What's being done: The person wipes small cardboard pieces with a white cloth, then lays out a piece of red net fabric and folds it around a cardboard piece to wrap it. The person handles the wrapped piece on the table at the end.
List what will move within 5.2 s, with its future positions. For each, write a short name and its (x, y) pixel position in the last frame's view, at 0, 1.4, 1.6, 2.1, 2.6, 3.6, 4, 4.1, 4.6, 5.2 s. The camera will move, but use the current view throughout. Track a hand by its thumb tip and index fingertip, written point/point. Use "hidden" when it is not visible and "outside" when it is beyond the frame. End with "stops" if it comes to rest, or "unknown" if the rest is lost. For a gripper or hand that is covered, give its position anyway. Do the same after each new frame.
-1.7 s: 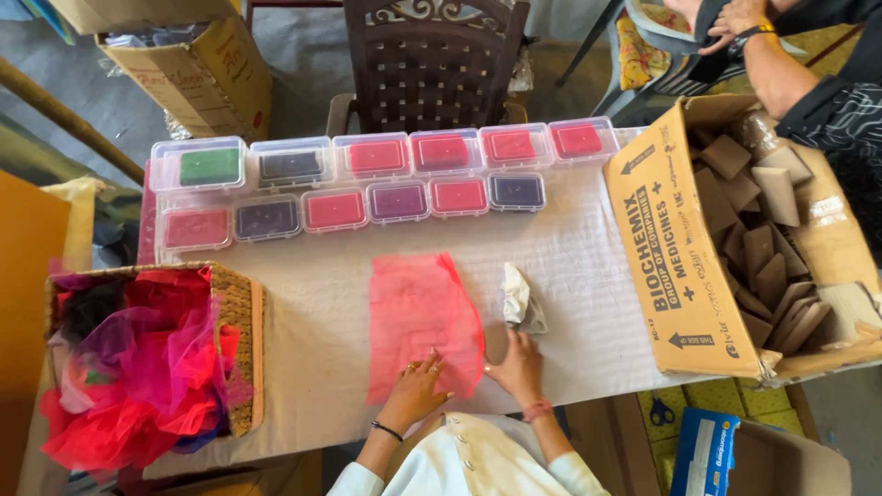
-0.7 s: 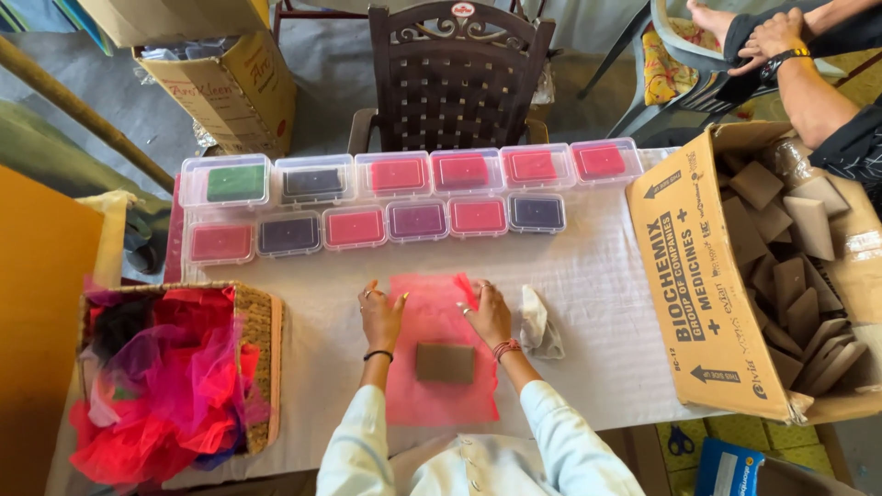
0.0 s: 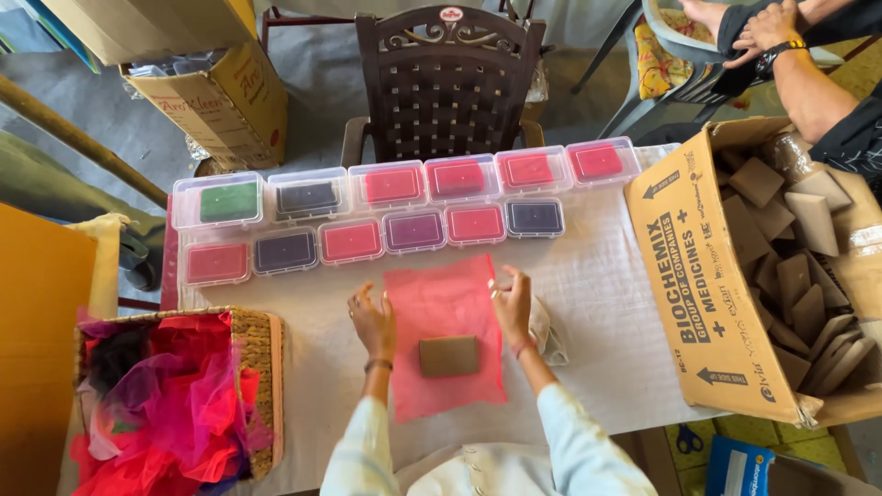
red net fabric: (444, 335) (442, 333) (442, 333) (442, 333) (442, 333) (440, 315) (437, 311) (439, 313) (439, 313) (431, 315)
brown cardboard piece: (448, 355) (446, 337) (446, 339) stops
left hand: (387, 297)/(377, 291) (422, 351)/(412, 333) (420, 352)/(412, 334) (418, 351)/(409, 334) (433, 430)/(429, 400) (403, 356)/(399, 354) (393, 331)/(389, 332) (400, 330)/(386, 322) (458, 361)/(450, 324) (453, 369)/(448, 327)
right hand: (490, 286)/(500, 274) (462, 359)/(457, 319) (463, 360)/(456, 320) (459, 362)/(455, 322) (490, 416)/(491, 382) (499, 331)/(494, 324) (488, 308)/(487, 302) (489, 308)/(488, 301) (493, 314)/(492, 303) (457, 300)/(451, 281)

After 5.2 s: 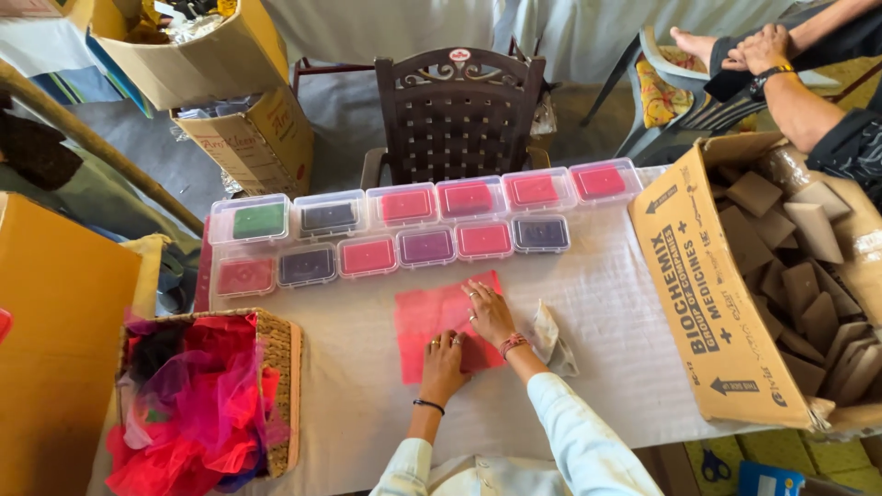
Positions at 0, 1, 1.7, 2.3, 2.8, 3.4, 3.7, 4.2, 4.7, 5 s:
red net fabric: (446, 324) (450, 334) (454, 348) (462, 349) (458, 351) (461, 355) (462, 356) (459, 356) (467, 371) (466, 367)
brown cardboard piece: (462, 353) (465, 356) (462, 364) (466, 363) (465, 361) (465, 359) (464, 360) (464, 363) (467, 373) (466, 371)
left hand: (468, 375)/(463, 334) (474, 380)/(463, 339) (464, 379)/(448, 344) (454, 365)/(460, 352) (458, 375)/(458, 373) (461, 381)/(454, 332) (462, 381)/(453, 337) (459, 380)/(451, 338) (461, 383)/(461, 367) (460, 366)/(458, 355)
right hand: (471, 308)/(465, 290) (469, 313)/(471, 306) (472, 382)/(472, 349) (475, 377)/(467, 361) (474, 372)/(477, 326) (480, 375)/(478, 332) (480, 375)/(478, 332) (475, 380)/(472, 342) (485, 382)/(479, 361) (480, 366)/(479, 358)

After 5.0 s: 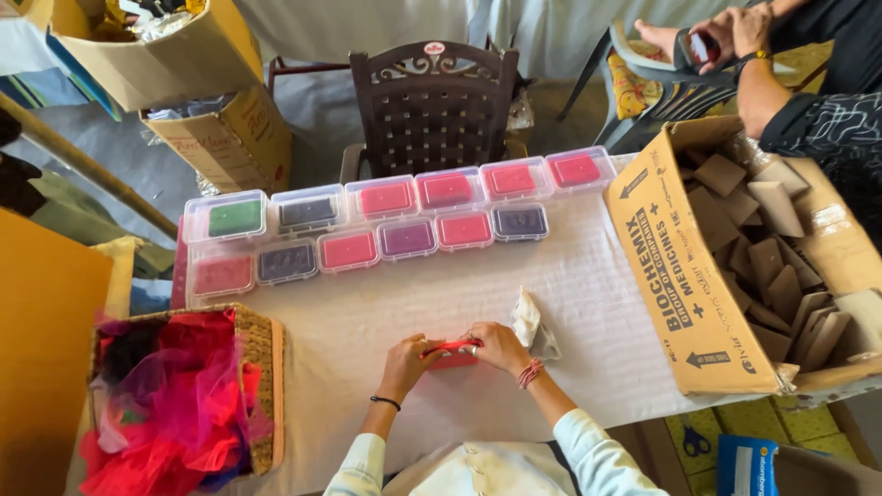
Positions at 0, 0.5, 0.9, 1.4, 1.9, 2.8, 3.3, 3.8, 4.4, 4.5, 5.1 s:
red net fabric: (451, 353) (457, 346) (450, 349) (449, 350) (448, 352) (441, 336) (446, 344) (435, 351) (439, 354) (439, 352) (447, 354)
left hand: (444, 351)/(442, 341) (440, 336)/(441, 332) (434, 344)/(441, 331) (436, 343)/(433, 339) (434, 350)/(432, 344) (445, 342)/(445, 340) (428, 331)/(434, 319) (399, 341)/(402, 339) (406, 352)/(403, 330) (403, 355)/(407, 331) (407, 353)/(409, 335)
right hand: (464, 351)/(463, 343) (484, 341)/(471, 331) (466, 347)/(466, 320) (454, 374)/(444, 327) (454, 375)/(442, 335) (446, 368)/(451, 337) (447, 377)/(447, 342) (436, 378)/(432, 344) stops

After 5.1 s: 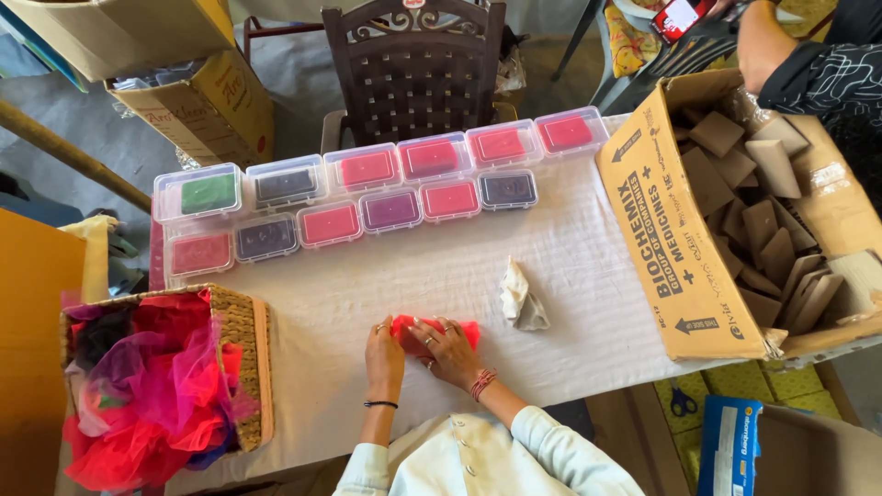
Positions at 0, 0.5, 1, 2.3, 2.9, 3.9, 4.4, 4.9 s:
left hand: (391, 336)/(392, 318) (405, 332)/(407, 329) (417, 348)/(417, 322) (412, 341)/(419, 334) (412, 343)/(420, 336) (419, 348)/(429, 328) (425, 348)/(425, 347) (423, 335)/(419, 334)
right hand: (421, 359)/(411, 327) (425, 361)/(414, 338) (429, 361)/(424, 325) (475, 316)/(477, 300) (462, 338)/(465, 331) (453, 365)/(450, 359) (442, 341)/(432, 335) (447, 327)/(442, 319)

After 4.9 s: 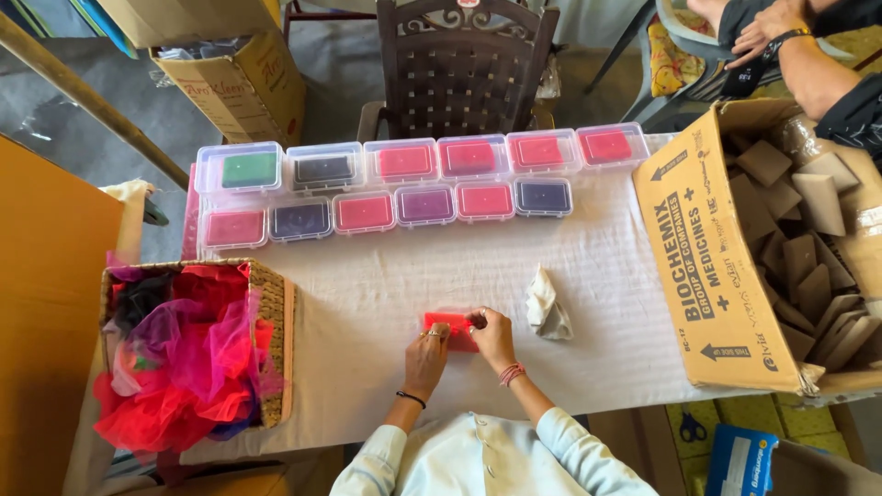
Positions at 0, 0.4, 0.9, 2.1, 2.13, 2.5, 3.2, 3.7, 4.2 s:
left hand: (448, 332)/(445, 330) (448, 332)/(447, 312) (447, 333)/(447, 311) (444, 340)/(432, 311) (444, 340)/(427, 307) (440, 336)/(433, 305) (440, 339)/(442, 306) stops
right hand: (471, 326)/(467, 318) (468, 326)/(463, 317) (460, 327)/(459, 315) (453, 342)/(446, 319) (453, 343)/(446, 318) (469, 344)/(450, 318) (459, 331)/(456, 314) (462, 330)/(455, 316) (455, 356)/(451, 329)

